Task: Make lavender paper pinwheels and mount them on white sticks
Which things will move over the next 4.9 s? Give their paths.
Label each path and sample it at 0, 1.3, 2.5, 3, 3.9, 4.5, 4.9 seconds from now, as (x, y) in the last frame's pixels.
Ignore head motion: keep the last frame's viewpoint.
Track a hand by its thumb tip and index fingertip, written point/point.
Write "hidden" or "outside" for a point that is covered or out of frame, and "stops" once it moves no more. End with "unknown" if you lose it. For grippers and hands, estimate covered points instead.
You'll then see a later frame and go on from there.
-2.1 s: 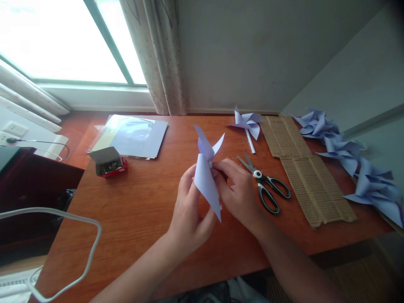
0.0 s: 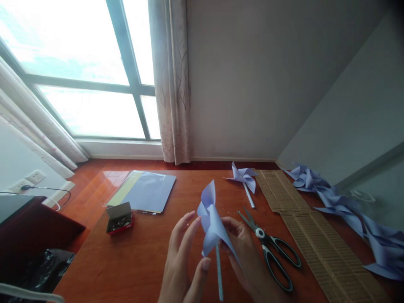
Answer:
lavender pinwheel paper: (213, 222) (215, 186) (192, 212) (187, 208) (191, 204) (188, 210) (189, 207)
white stick: (218, 261) (213, 220) (198, 240) (197, 242) (201, 252) (199, 235) (201, 241)
left hand: (202, 254)/(199, 224) (189, 237)/(192, 241) (177, 240)/(184, 213) (176, 241)/(182, 211) (178, 236)/(181, 207) (184, 239)/(184, 203) (180, 241)/(183, 210)
right hand: (216, 226)/(214, 225) (209, 232)/(209, 230) (196, 250)/(197, 256) (197, 250)/(197, 256) (197, 251)/(195, 254) (198, 249)/(199, 253) unknown

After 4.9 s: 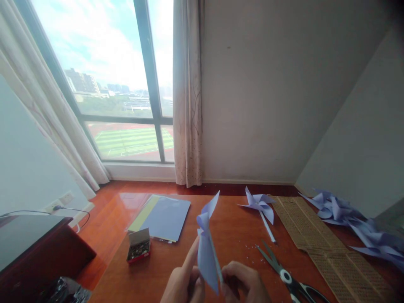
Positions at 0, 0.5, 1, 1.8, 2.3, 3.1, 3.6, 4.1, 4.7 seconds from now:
lavender pinwheel paper: (206, 236) (206, 234) (206, 234) (208, 231) (206, 235) (212, 222) (152, 301) stops
white stick: (221, 278) (225, 289) (221, 276) (221, 271) (221, 271) (226, 267) (227, 252) (222, 263) (220, 264)
left hand: (200, 274)/(201, 238) (197, 277)/(201, 237) (196, 276)/(201, 238) (198, 276)/(201, 235) (199, 277)/(202, 235) (191, 260)/(197, 243) (200, 260)/(199, 238) (204, 266)/(209, 252) (204, 264)/(210, 256)

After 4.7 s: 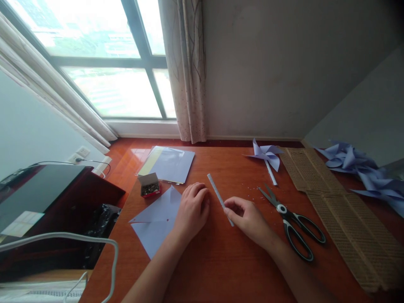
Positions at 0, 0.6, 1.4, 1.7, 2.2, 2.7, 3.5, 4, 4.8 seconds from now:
lavender pinwheel paper: (163, 221) (163, 221) (163, 221) (163, 221) (163, 221) (176, 229) (229, 226) (227, 230) (227, 229)
white stick: (220, 199) (219, 199) (224, 192) (221, 199) (222, 200) (217, 190) stops
left hand: (206, 199)/(212, 193) (207, 199)/(213, 194) (205, 197)/(210, 194) (193, 191)/(198, 185) (153, 215)/(150, 202) (158, 219)/(157, 211) (167, 191)/(167, 185) (156, 189)/(154, 192) (192, 192)/(187, 191)
right hand: (224, 209)/(222, 209) (225, 209)/(222, 210) (231, 205)/(230, 205) (227, 207)/(229, 207) (230, 205)/(229, 205) (232, 203)/(229, 201) (239, 196)/(238, 198) (236, 200)/(233, 202) (236, 199)/(234, 201)

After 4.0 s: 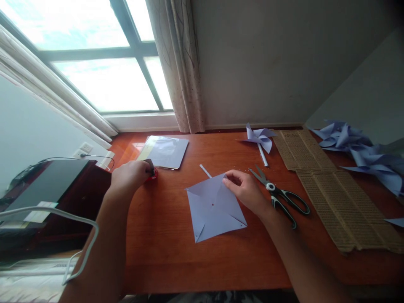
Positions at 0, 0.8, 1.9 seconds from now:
lavender pinwheel paper: (213, 205) (214, 205) (238, 242)
left hand: (151, 175)/(149, 177) (181, 174)/(178, 173) (221, 184)/(222, 186)
right hand: (223, 180)/(222, 182) (224, 179)/(222, 182) (229, 208)/(223, 214)

